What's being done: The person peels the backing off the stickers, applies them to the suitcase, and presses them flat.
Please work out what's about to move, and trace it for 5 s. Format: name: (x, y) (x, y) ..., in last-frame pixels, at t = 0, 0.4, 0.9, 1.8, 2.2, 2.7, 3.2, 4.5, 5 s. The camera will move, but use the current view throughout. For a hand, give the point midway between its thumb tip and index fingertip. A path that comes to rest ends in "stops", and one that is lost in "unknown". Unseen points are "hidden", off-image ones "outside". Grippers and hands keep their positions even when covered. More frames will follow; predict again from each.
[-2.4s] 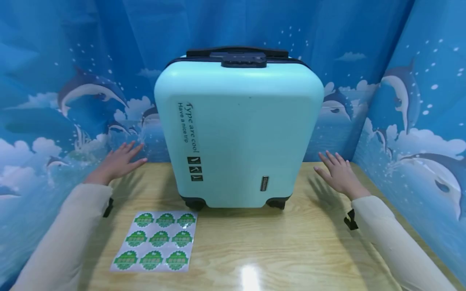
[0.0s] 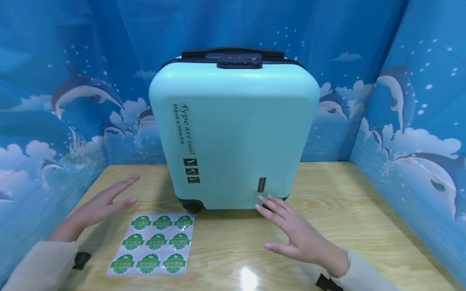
white sheet of green stickers: (155, 242) (155, 242) (155, 242) (155, 242) (158, 245) (175, 248) (202, 249) (250, 256) (258, 259)
round green sticker: (141, 222) (141, 222) (141, 222) (141, 222) (144, 225) (157, 229) (180, 232) (226, 236) (232, 239)
right hand: (259, 224) (227, 234) (195, 234) (171, 238) (175, 241) (192, 242) (218, 241) (267, 247) (273, 249)

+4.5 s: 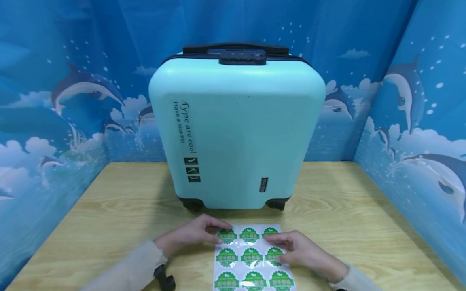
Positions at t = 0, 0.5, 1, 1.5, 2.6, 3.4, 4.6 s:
white sheet of green stickers: (251, 257) (259, 261) (260, 262) (261, 262) (259, 261) (260, 259) (267, 260)
round green sticker: (226, 236) (233, 240) (234, 240) (235, 240) (233, 239) (234, 238) (240, 242)
right hand: (268, 248) (274, 250) (273, 248) (257, 239) (234, 239) stops

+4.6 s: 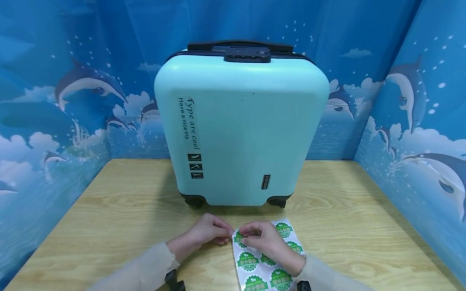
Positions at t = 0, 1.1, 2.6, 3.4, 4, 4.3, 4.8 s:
white sheet of green stickers: (269, 256) (266, 263) (267, 253) (269, 248) (268, 266) (267, 267) (263, 262)
left hand: (232, 233) (233, 233) (239, 236) (240, 239) (236, 238) (233, 235) (230, 230)
right hand: (239, 236) (240, 236) (238, 242) (240, 246) (242, 249) (243, 246) (247, 241)

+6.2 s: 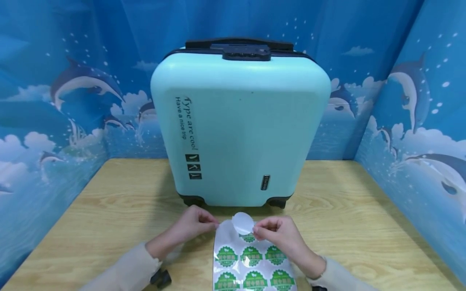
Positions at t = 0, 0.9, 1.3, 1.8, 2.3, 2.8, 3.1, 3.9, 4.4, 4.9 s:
round green sticker: (243, 223) (246, 211) (244, 203) (242, 198) (241, 191) (244, 190) (247, 190) (241, 183) (238, 177) (240, 171)
left hand: (217, 227) (227, 214) (234, 208) (241, 201) (242, 194) (240, 194) (241, 193) (229, 181) (228, 173) (231, 166)
right hand: (252, 230) (254, 218) (253, 210) (249, 205) (244, 200) (239, 202) (239, 201) (253, 191) (253, 178) (253, 173)

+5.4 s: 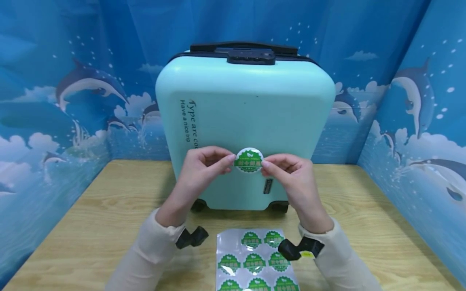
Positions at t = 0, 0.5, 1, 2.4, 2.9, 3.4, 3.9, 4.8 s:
round green sticker: (249, 160) (251, 149) (254, 134) (256, 117) stops
left hand: (235, 158) (238, 151) (242, 135) (243, 117) stops
right hand: (262, 163) (264, 152) (269, 135) (270, 119) stops

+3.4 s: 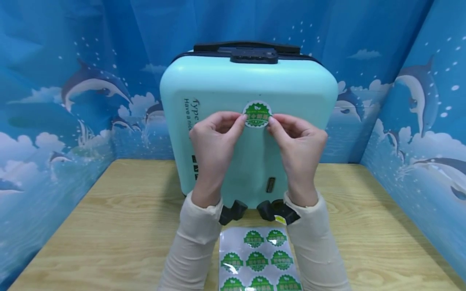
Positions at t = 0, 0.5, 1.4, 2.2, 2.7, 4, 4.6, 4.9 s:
left hand: (244, 115) (245, 116) (244, 115) (242, 117) (245, 113) (261, 114) (268, 112) (270, 112)

